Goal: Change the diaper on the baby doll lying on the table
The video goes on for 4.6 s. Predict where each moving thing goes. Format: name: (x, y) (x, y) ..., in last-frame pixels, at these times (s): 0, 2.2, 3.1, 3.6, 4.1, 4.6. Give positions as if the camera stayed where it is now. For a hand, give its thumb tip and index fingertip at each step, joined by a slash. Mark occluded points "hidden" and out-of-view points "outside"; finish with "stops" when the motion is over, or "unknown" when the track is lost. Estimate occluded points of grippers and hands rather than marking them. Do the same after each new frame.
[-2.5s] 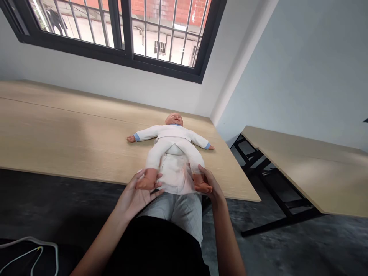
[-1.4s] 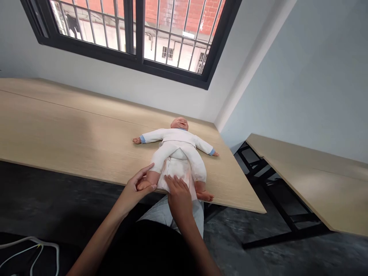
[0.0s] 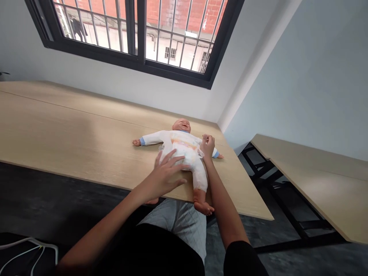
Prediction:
left hand: (185, 181)/(190, 170) (188, 164)/(193, 152) (195, 156)/(195, 147) (197, 158)/(196, 146) (189, 147)/(193, 145) (188, 151)/(194, 146)
right hand: (206, 136)/(203, 139) (193, 151)/(196, 150) (207, 143)/(213, 144) (190, 149)/(194, 148) (201, 142)/(200, 143) (192, 147)/(190, 147)

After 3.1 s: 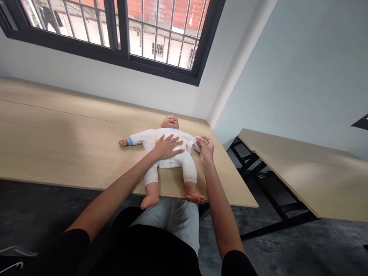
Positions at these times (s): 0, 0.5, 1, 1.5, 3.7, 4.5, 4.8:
left hand: (184, 152)/(184, 144) (186, 154)/(185, 142) (178, 144)/(182, 141) (177, 147)/(183, 142) (160, 146)/(161, 143) (144, 143)/(144, 138) (143, 138)/(143, 133)
right hand: (196, 138)/(201, 139) (179, 145)/(183, 144) (189, 138)/(189, 139) (180, 144)/(179, 143) (184, 143)/(186, 148) (172, 142)/(171, 142) (151, 148)/(151, 142)

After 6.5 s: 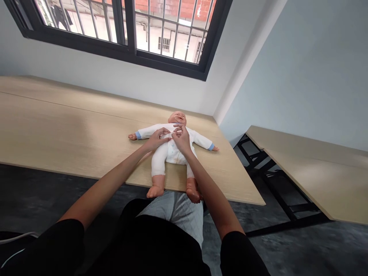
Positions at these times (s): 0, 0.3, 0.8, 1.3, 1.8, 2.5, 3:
left hand: (172, 139)/(171, 136) (172, 140)/(171, 138) (171, 140)/(172, 140) (177, 147)/(179, 143) (177, 149)/(179, 141) (177, 147)/(177, 138) (176, 145)/(175, 136)
right hand: (174, 135)/(174, 128) (174, 137)/(173, 131) (176, 135)/(174, 131) (191, 134)/(188, 135) (191, 136)/(186, 142) (189, 136)/(184, 141) (191, 135)/(187, 135)

